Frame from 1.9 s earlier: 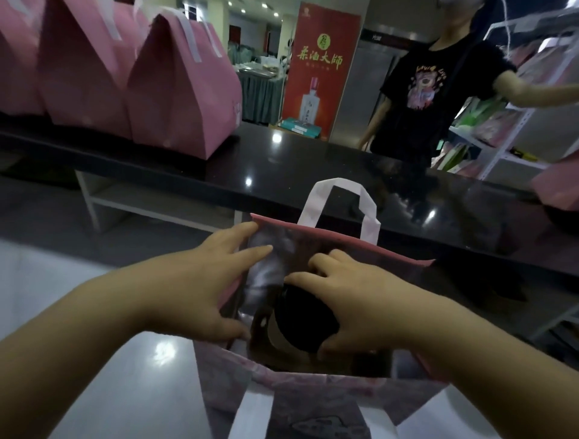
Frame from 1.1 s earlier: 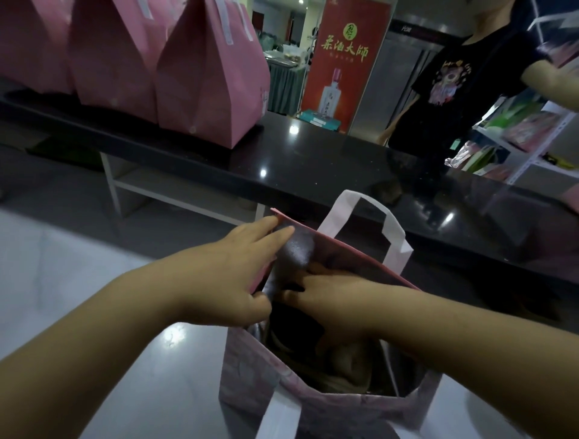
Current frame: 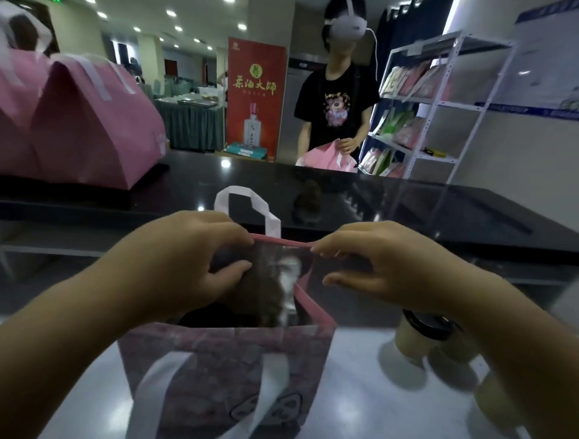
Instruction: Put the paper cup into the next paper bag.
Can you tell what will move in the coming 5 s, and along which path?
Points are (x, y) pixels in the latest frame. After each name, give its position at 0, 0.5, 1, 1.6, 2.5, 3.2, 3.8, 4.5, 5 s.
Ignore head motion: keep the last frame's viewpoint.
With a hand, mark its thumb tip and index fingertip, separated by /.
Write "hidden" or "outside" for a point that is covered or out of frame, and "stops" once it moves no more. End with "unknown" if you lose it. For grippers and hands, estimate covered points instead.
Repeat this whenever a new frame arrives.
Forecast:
pink cat-print bag: (231, 344) (231, 344) (231, 344) (231, 344) (249, 356) (256, 357) (257, 342) (212, 319) (212, 319)
paper cup with black lid: (422, 333) (446, 333) (441, 329) (430, 240) (231, 306) (251, 337) (252, 343) hidden hidden
left hand: (253, 269)/(259, 248) (430, 325)/(419, 291) (421, 323)/(409, 297) (272, 282)/(264, 266) (186, 342)/(202, 238) (203, 329)/(204, 229) (199, 297)/(202, 232) (387, 340)/(372, 299) outside
right hand: (323, 278)/(307, 250) (433, 335)/(418, 290) (421, 324)/(408, 286) (381, 221)/(345, 166) (248, 331)/(202, 284) (271, 346)/(238, 311) (263, 348)/(235, 312) (455, 362)/(427, 315) outside

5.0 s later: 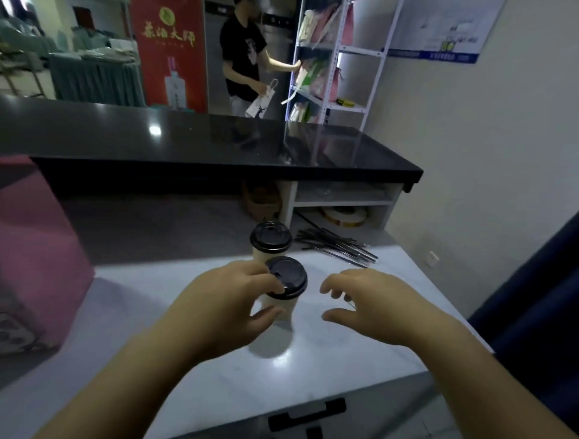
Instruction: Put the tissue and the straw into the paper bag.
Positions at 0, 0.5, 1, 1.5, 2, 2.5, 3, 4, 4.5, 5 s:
white tissue: hidden (384, 287) (389, 298) (396, 291) (400, 293) (393, 305) (399, 299) (382, 276) (366, 260) (348, 260)
wrapped black straw: hidden (353, 253) (353, 253) (353, 253) (353, 253) (353, 253) (353, 253) (353, 253) (353, 253) (359, 271)
left hand: (288, 307)/(291, 286) (374, 283)/(377, 275) (378, 307)/(369, 286) (383, 301)/(365, 279) (384, 290)/(368, 267) (372, 296)/(384, 281) (378, 290)/(385, 286) (370, 268)/(361, 252) (351, 264)/(349, 260) (331, 258)/(332, 259)
right hand: (319, 312)/(315, 288) (390, 292)/(393, 280) (395, 298)/(396, 287) (406, 282)/(402, 280) (408, 285)/(409, 284) (400, 292)/(398, 285) (405, 283)/(407, 284) (389, 279)/(390, 277) (375, 249)/(377, 251) (362, 257)/(363, 258)

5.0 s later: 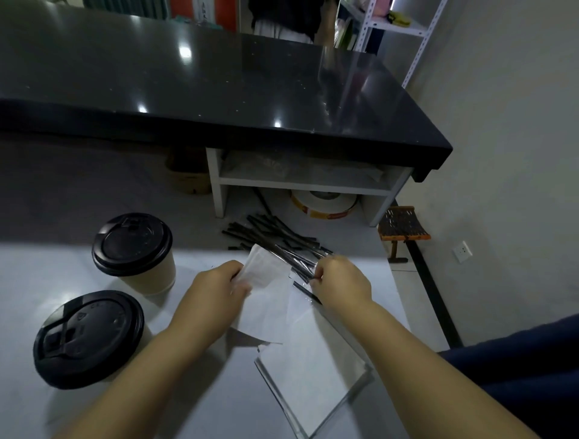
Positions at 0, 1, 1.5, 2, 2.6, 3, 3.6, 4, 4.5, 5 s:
white tissue: (264, 294) (154, 264) hidden hidden outside hidden outside hidden hidden hidden
wrapped black straw: (308, 293) (218, 168) outside hidden hidden hidden outside outside hidden hidden
left hand: (245, 281)/(244, 284) (121, 257)/(127, 250) unknown
right hand: (315, 275)/(319, 275) (273, 220)/(272, 217) outside unknown

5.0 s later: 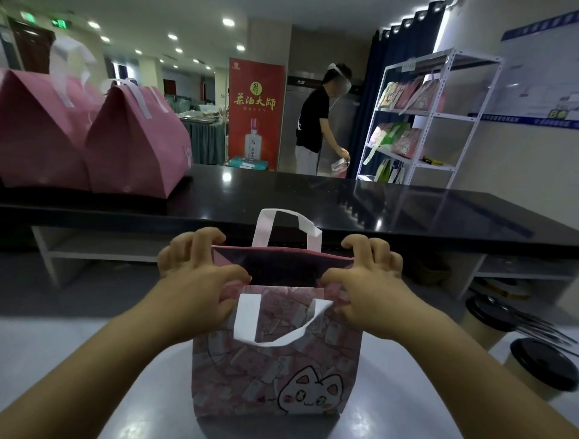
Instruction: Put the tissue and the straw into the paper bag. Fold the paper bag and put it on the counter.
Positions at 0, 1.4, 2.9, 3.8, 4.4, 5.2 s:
pink cat-print bag: (276, 333) (279, 351) (272, 354) (269, 279) (284, 149) (259, 170)
left hand: (246, 301)/(253, 276) (222, 331)/(239, 306) (224, 296)/(234, 288) (182, 213)/(203, 196) (239, 106)/(238, 98) (244, 176)/(235, 151)
right hand: (332, 299)/(314, 275) (338, 315)/(321, 294) (328, 297)/(318, 293) (338, 208)/(332, 204) (332, 79)/(332, 77) (284, 168)/(287, 162)

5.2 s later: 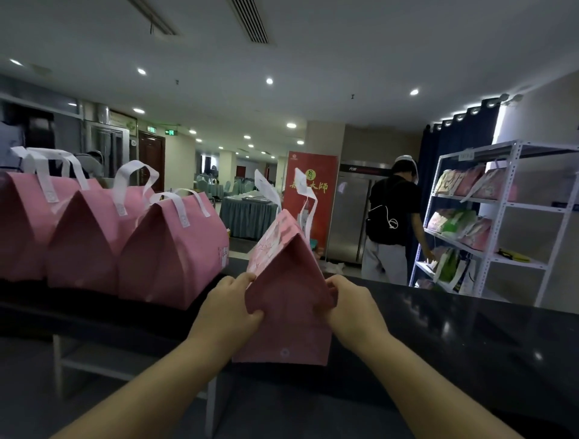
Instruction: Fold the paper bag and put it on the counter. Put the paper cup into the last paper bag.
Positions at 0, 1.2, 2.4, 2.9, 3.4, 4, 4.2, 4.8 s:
pink cat-print bag: (285, 294) (244, 259) stops
left hand: (264, 307)/(258, 273) (138, 320)/(130, 300) outside outside outside outside outside outside
right hand: (314, 298)/(318, 289) (191, 294)/(201, 275) outside outside outside outside outside outside

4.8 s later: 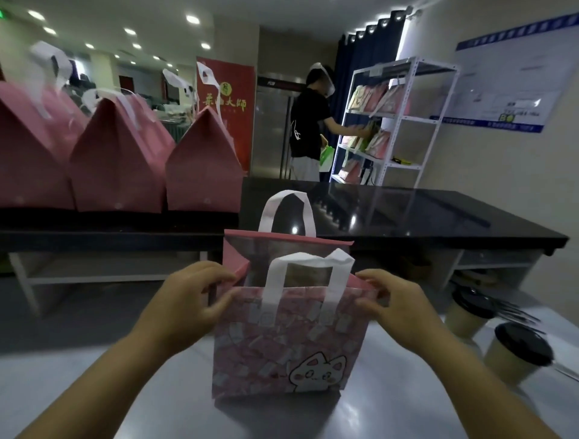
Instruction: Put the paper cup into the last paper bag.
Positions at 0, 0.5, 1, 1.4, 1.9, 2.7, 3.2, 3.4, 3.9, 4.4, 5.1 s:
paper cup with black lid: (517, 356) (517, 356) (517, 356) (518, 354) (515, 281) (316, 246) (308, 282) (288, 299) (270, 313) (267, 325) (314, 285)
pink cat-print bag: (288, 324) (277, 319) (277, 319) (277, 319) (277, 319) (287, 323) (294, 325) (297, 322) (295, 316) (291, 315) (323, 301)
left hand: (240, 295)/(240, 279) (391, 239)/(373, 228) (505, 318)/(485, 300) (498, 348)/(479, 333) (499, 280)/(472, 270) (257, 271)/(265, 258) (254, 306)/(252, 272) (264, 321)/(257, 279) (252, 302)/(264, 256) (250, 293)/(260, 246) (315, 235)/(310, 228)
right hand: (355, 302)/(352, 279) (417, 282)/(412, 267) (511, 320)/(498, 300) (517, 348)/(501, 320) (527, 269)/(494, 241) (315, 236)/(297, 207) (317, 298)/(276, 269) (293, 311)/(256, 282) (278, 321)/(244, 304) (283, 331)/(240, 319) (351, 247)/(335, 235)

